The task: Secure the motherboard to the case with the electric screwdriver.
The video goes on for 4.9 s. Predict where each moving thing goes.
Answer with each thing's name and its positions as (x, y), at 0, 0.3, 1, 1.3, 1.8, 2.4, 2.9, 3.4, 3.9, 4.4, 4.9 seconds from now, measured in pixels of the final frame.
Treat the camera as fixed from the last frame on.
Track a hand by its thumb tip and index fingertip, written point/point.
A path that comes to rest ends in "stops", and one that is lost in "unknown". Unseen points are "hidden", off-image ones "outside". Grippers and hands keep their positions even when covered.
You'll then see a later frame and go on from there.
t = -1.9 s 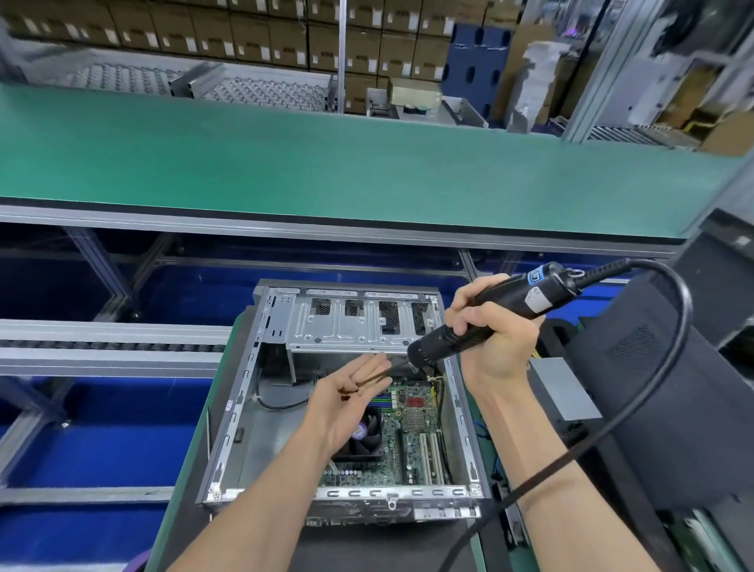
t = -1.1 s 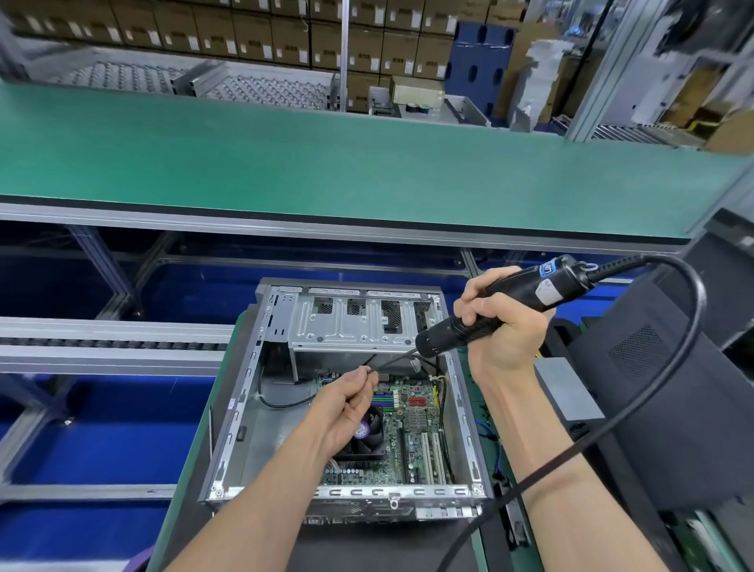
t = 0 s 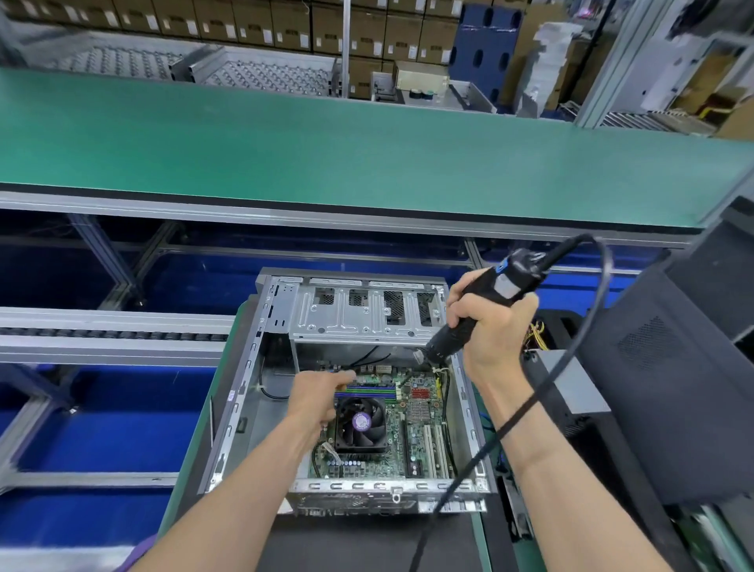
black corded electric screwdriver: (485, 302) (455, 316) (438, 318) (433, 309) (438, 316) (460, 300) (475, 295) (480, 293) (478, 291) (481, 287) (501, 266)
left hand: (354, 375)/(345, 389) (367, 399)/(334, 401) (369, 398)/(335, 399) (369, 398)/(338, 399) (357, 370)/(340, 382) (313, 349)/(354, 355) (341, 364)/(352, 370) (347, 369)/(351, 365) (338, 356)/(344, 359) (337, 355)/(343, 353) (341, 352)/(350, 366)
right hand: (449, 311)/(456, 301) (422, 327)/(425, 317) (411, 336)/(408, 323) (406, 332)/(408, 324) (413, 337)/(409, 323) (430, 304)/(440, 283) (446, 298)/(455, 279) (451, 294)/(458, 275) (451, 290)/(459, 271) (456, 285)/(467, 267) (460, 260)/(471, 252)

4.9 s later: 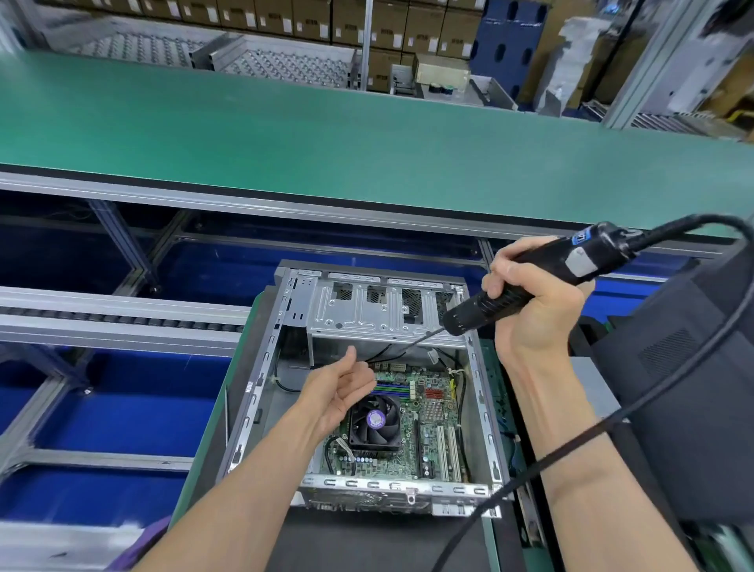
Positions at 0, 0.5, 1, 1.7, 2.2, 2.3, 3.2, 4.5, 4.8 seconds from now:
black corded electric screwdriver: (537, 274) (485, 312) (484, 318) (467, 321) (461, 320) (463, 319) (473, 327) (497, 314) (511, 308)
handful of small black screws: hidden hidden hidden hidden hidden hidden hidden (329, 383) (331, 398)
left hand: (358, 350)/(366, 366) (356, 367)/(343, 380) (356, 368)/(344, 379) (357, 368)/(344, 379) (351, 370)/(340, 382) (351, 370)/(340, 382) (349, 366)/(348, 372) (341, 389)/(366, 355) (351, 360)/(366, 373)
right hand: (492, 266)/(506, 258) (451, 321)/(455, 312) (456, 328)/(456, 316) (441, 333)/(440, 321) (436, 335)/(433, 320) (436, 336)/(435, 325) (448, 345)/(444, 328) (477, 310)/(492, 287) (490, 304)/(502, 284)

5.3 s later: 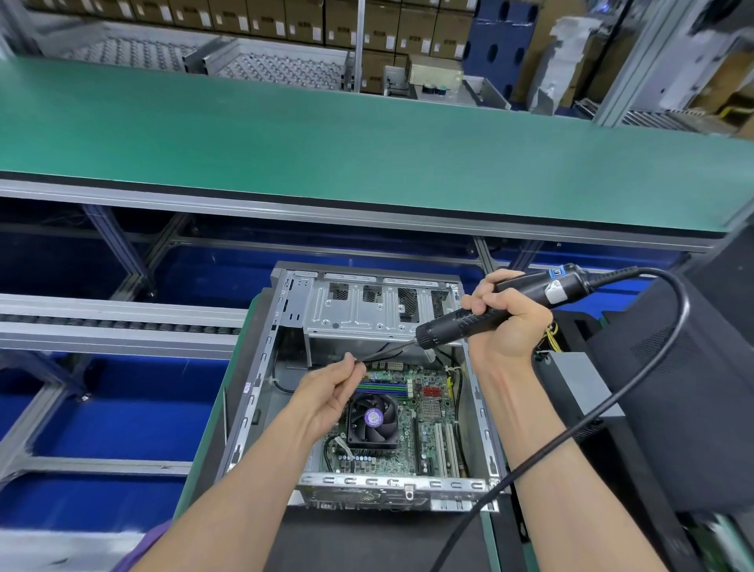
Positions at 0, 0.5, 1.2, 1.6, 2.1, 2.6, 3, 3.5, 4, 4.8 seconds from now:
black corded electric screwdriver: (503, 304) (504, 304) (535, 287) (549, 286) (546, 290) (540, 297) (542, 304) (519, 303) (470, 293) (494, 276)
open metal computer case with motherboard: (365, 387) (365, 387) (365, 387) (365, 385) (363, 384) (370, 378) (383, 376) (407, 358) (388, 364) (396, 391)
left hand: (352, 360)/(359, 363) (351, 356)/(357, 359) (351, 328)/(350, 343) (369, 332)/(361, 334) (391, 327)/(384, 326) (431, 320)/(410, 334) (435, 337)/(411, 337) (436, 327)/(405, 329) (293, 327)/(292, 325) (315, 300)/(321, 302)
right hand: (484, 298)/(495, 278) (485, 298)/(497, 277) (508, 286)/(523, 261) (516, 286)/(523, 270) (510, 296)/(515, 277) (503, 307)/(504, 285) (504, 315)/(507, 293) (481, 318)/(482, 296) (431, 305)/(433, 287) (456, 290)/(458, 270)

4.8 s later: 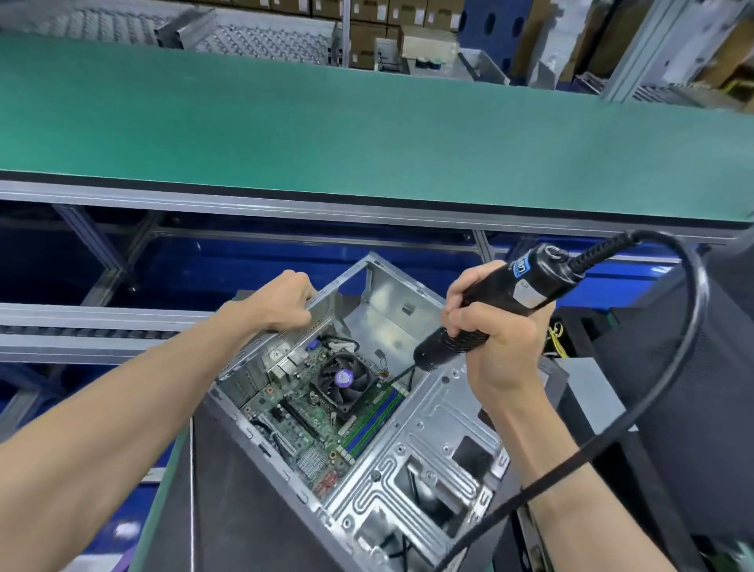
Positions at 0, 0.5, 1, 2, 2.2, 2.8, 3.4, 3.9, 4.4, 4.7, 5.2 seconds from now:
black corded electric screwdriver: (500, 301) (487, 282) (428, 249) (388, 251) (386, 250) (368, 246) (384, 252) (444, 232) (416, 236) (422, 240) (457, 228)
open metal computer case with motherboard: (383, 419) (402, 418) (412, 413) stops
left hand: (290, 310)/(295, 314) (340, 311)/(327, 310) (318, 296)/(292, 319) (319, 293)/(293, 321) (318, 293)/(294, 320) (323, 292)/(292, 326) (321, 294)/(293, 325) (244, 294)/(260, 295) (254, 347)/(276, 296) (256, 344)/(279, 297) (290, 314)/(297, 320)
right hand: (450, 316)/(453, 293) (445, 296)/(446, 272) (398, 266)/(399, 250) (364, 268)/(363, 255) (366, 268)/(363, 256) (352, 274)/(355, 270) (365, 275)/(353, 255) (420, 237)/(427, 213) (394, 238)/(398, 213) (401, 243)/(410, 212) (435, 231)/(444, 201)

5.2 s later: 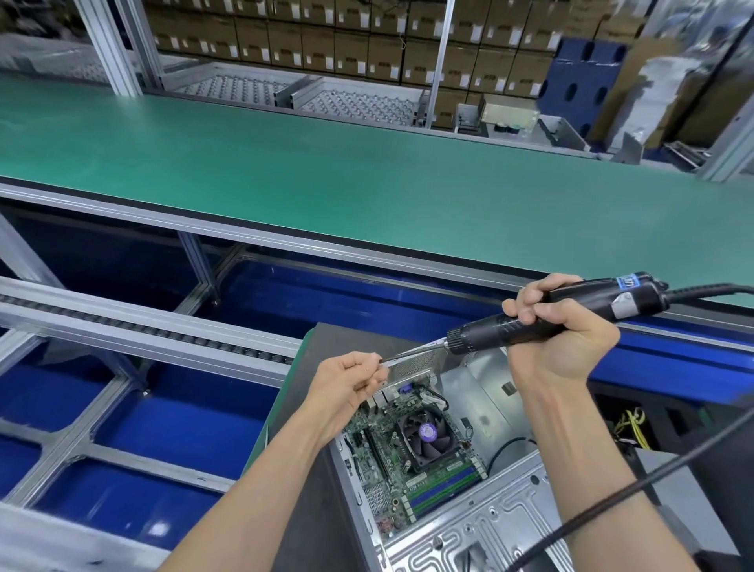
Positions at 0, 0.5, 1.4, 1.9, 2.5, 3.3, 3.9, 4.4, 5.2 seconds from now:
black corded electric screwdriver: (558, 310) (564, 308) (548, 308) (557, 303) (425, 324) (386, 344) (389, 346) (385, 342) (447, 332)
left hand: (380, 358)/(385, 363) (368, 351)/(374, 350) (354, 344)/(360, 339) (351, 344)/(364, 339) (338, 346)/(329, 372) (339, 348)/(332, 374) (334, 350)/(331, 369) (332, 352)/(332, 368) (324, 331)/(322, 364)
right hand: (535, 309)/(549, 285) (544, 306)/(557, 284) (531, 303)/(542, 283) (536, 297)/(548, 278) (394, 337)/(396, 318) (357, 356)/(355, 345) (361, 363)/(357, 344) (358, 359)/(357, 347) (417, 342)/(421, 321)

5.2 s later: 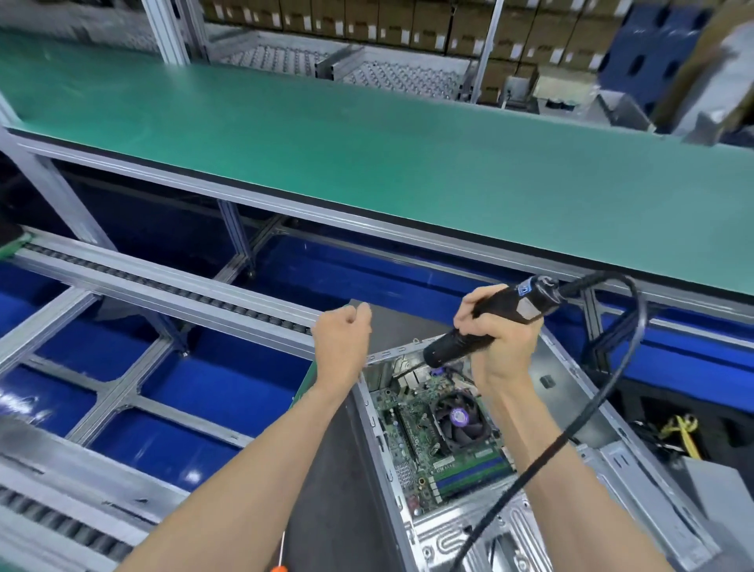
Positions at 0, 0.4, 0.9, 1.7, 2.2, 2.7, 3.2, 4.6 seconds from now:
black corded electric screwdriver: (495, 316) (565, 309) (566, 307) (566, 311) (565, 313) (575, 303) (469, 312) (393, 324)
handful of small black screws: hidden (345, 348) (352, 339) (355, 332) (356, 327) (367, 323) hidden hidden
left hand: (362, 306)/(358, 339) (324, 296)/(366, 299) (339, 314)/(363, 332) (356, 338)/(364, 333) (354, 327)/(362, 325) (360, 320)/(368, 317) (358, 338)/(378, 340) (372, 345)/(392, 323)
right hand: (461, 324)/(468, 302) (557, 305)/(569, 276) (552, 303)/(566, 278) (553, 306)/(569, 282) (546, 304)/(569, 283) (558, 296)/(576, 274) (430, 326)/(436, 305) (369, 351)/(363, 341)

